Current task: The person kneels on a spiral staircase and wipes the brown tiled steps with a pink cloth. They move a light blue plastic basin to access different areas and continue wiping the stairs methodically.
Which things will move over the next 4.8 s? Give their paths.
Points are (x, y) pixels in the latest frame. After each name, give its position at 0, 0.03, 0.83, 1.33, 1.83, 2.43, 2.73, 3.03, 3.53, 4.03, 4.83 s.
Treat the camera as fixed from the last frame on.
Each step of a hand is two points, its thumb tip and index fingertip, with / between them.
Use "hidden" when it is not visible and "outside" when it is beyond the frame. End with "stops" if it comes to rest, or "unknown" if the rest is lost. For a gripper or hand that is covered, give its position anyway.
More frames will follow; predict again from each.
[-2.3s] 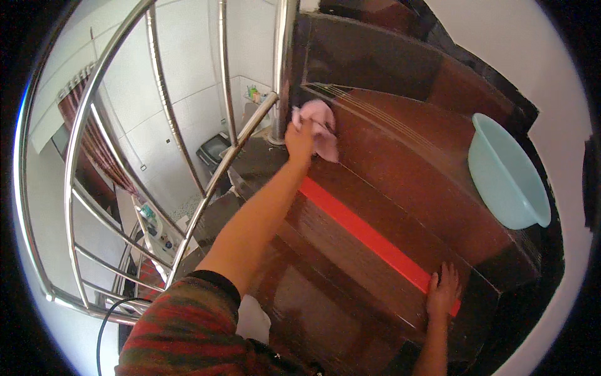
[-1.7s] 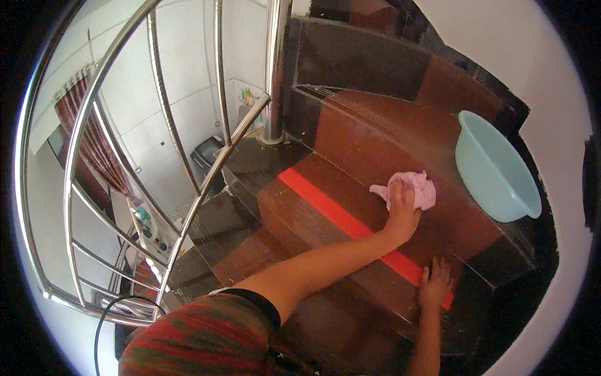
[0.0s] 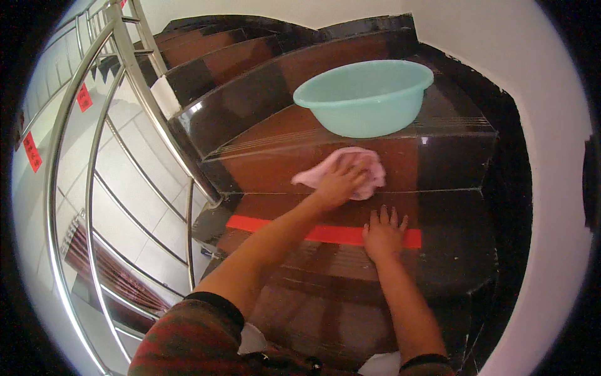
pink cloth: (349, 172) (360, 171) (322, 183) (453, 168) (426, 194) (427, 195) (454, 186) (483, 160) (462, 198) (494, 152) (486, 234)
left hand: (346, 189)/(358, 173) (362, 189)/(375, 174) (316, 195)/(329, 181) (447, 179)/(462, 164) (366, 196)/(370, 189) (331, 218)/(328, 202) (333, 218)/(329, 203) (333, 218)/(330, 203) (334, 217)/(331, 202) (334, 216)/(331, 203) (339, 216)/(336, 202)
right hand: (367, 226)/(375, 211) (367, 226)/(376, 210) (365, 225)/(373, 212) (355, 224)/(372, 198) (366, 226)/(371, 213) (409, 212)/(426, 189) (452, 187)/(465, 178) (482, 154)/(491, 143) (472, 193)/(468, 181) (500, 153)/(496, 142) (496, 238)/(498, 220)

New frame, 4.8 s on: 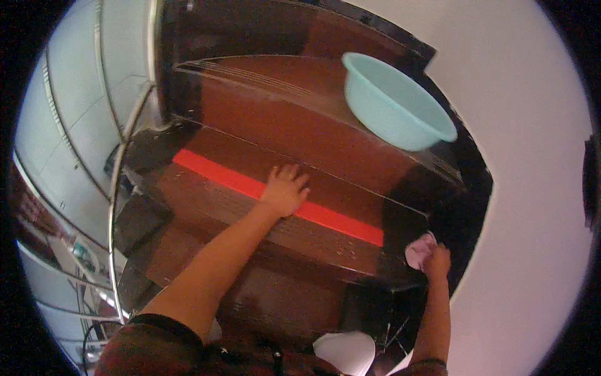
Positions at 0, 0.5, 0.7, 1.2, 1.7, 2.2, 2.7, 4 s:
pink cloth: (421, 251) (350, 198) (333, 192) (392, 218) (390, 222) (389, 231) (314, 159) (288, 99)
light blue plastic basin: (396, 103) (396, 103) (396, 103) (396, 103) (396, 103) (396, 103) (396, 103) (395, 80)
left hand: (306, 191)/(305, 174) (303, 187)/(299, 171) (296, 182)/(294, 173) (301, 182)/(302, 172) (261, 63)/(261, 53) (265, 73)/(261, 69) (261, 80)/(263, 73) (256, 83)/(260, 75)
right hand: (428, 257)/(433, 245) (322, 211)/(334, 196) (305, 215)/(312, 194) (374, 230)/(384, 215) (375, 235)/(387, 218) (374, 247)/(383, 229) (336, 136)/(343, 139) (411, 119)/(405, 126)

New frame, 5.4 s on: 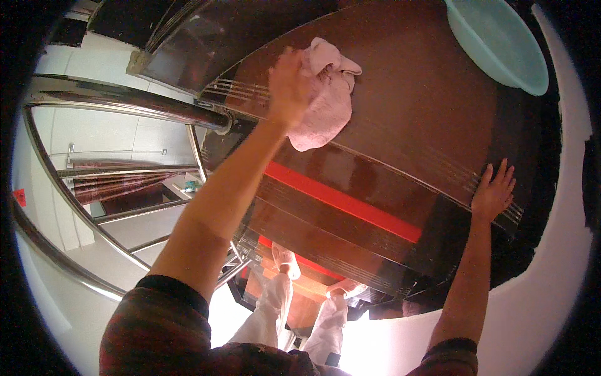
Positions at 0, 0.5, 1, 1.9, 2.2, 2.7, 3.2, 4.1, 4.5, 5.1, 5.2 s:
pink cloth: (324, 94) (479, 155) (319, 81) (458, 130) (447, 133) (244, 98) (292, 91) (455, 151) (461, 146) (513, 178) (513, 178)
left hand: (315, 76)/(305, 55) (493, 174)/(497, 144) (324, 75)/(323, 59) (470, 133)/(471, 112) (457, 141)/(461, 116) (244, 92)/(240, 77) (310, 82)/(300, 63) (363, 93)/(348, 67) (357, 93)/(345, 67) stops
right hand: (489, 166)/(506, 160) (491, 169)/(503, 160) (495, 169)/(506, 159) (492, 168)/(503, 157) (494, 169)/(504, 160) (496, 170)/(507, 160) (491, 169)/(503, 159) (493, 169)/(504, 162) (433, 146)/(445, 125) (502, 172)/(508, 156) (502, 172)/(508, 155)

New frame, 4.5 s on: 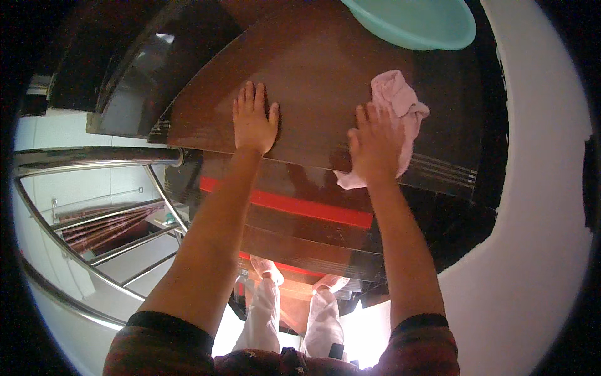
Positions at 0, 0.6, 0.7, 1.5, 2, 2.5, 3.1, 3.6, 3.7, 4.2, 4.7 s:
pink cloth: (393, 124) (462, 141) (462, 141) (463, 138) (463, 142) (462, 145) (465, 155) stops
left hand: (273, 104)/(259, 84) (272, 105)/(259, 85) (273, 105)/(258, 85) (272, 102)/(257, 82) (272, 104)/(259, 84) (272, 111)/(262, 89) (268, 118)/(261, 94) (270, 119)/(262, 95) unknown
right hand: (356, 133)/(365, 109) (444, 138)/(448, 120) (444, 138)/(448, 120) (446, 136)/(447, 117) (450, 134)/(448, 118) (446, 138)/(448, 119) (448, 146)/(453, 131) (446, 143)/(452, 128) (446, 143)/(451, 127) (446, 144)/(452, 127) (452, 149)/(455, 133)

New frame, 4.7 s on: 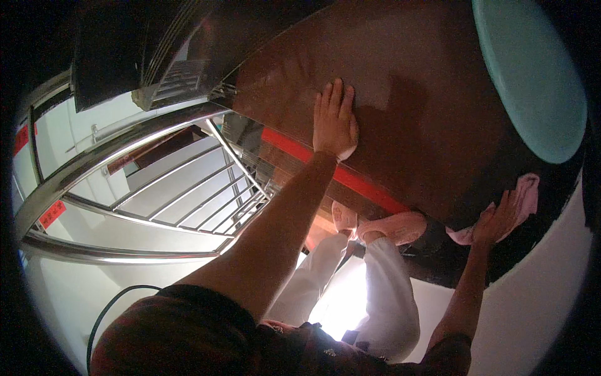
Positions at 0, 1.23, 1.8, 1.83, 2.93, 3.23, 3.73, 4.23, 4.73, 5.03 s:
pink cloth: (507, 209) (470, 143) (470, 146) (470, 146) (468, 143) (463, 132) (383, 71) (384, 57) (421, 31) (444, 31)
left hand: (352, 116)/(348, 86) (354, 126)/(354, 96) (358, 128)/(357, 97) (358, 129)/(357, 97) (359, 131)/(357, 103) (357, 128)/(356, 99) (350, 108)/(349, 83) (402, 73)/(401, 44) (436, 55)/(447, 30) (475, 54)/(477, 22)
right hand: (497, 203)/(508, 191) (440, 135)/(456, 113) (445, 133)/(461, 115) (445, 133)/(461, 115) (449, 129)/(469, 109) (424, 124)/(442, 100) (403, 96)/(391, 81) (467, 132)/(472, 109) (467, 140)/(471, 118) (468, 136)/(473, 113)

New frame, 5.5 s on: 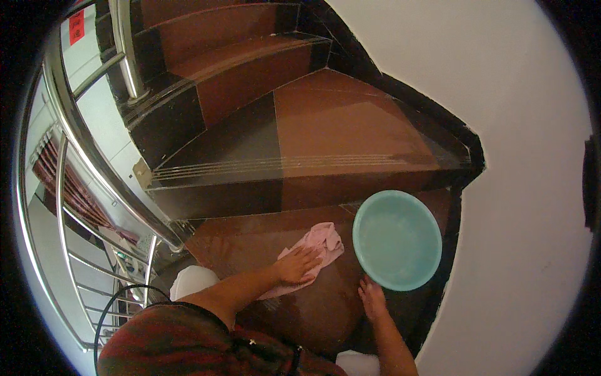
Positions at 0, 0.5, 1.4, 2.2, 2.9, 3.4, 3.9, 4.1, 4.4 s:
pink cloth: (310, 254) (310, 257) (313, 258) (317, 256) (311, 254) (382, 219) (423, 230) (418, 242) (381, 246)
light blue plastic basin: (397, 240) (400, 240) (394, 177) (314, 129) stops
left hand: (311, 276)/(319, 260) (314, 278)/(322, 260) (318, 278)/(326, 261) (322, 276)/(329, 259) (292, 239)/(297, 228) (285, 241)/(292, 227) stops
right hand: (369, 284)/(369, 274) (401, 278)/(402, 275) (426, 230)/(427, 220) (346, 154)/(342, 159) (294, 261)/(305, 243) (379, 214)/(388, 203) (420, 225)/(431, 220) (411, 239)/(424, 233) (360, 249)/(379, 238)

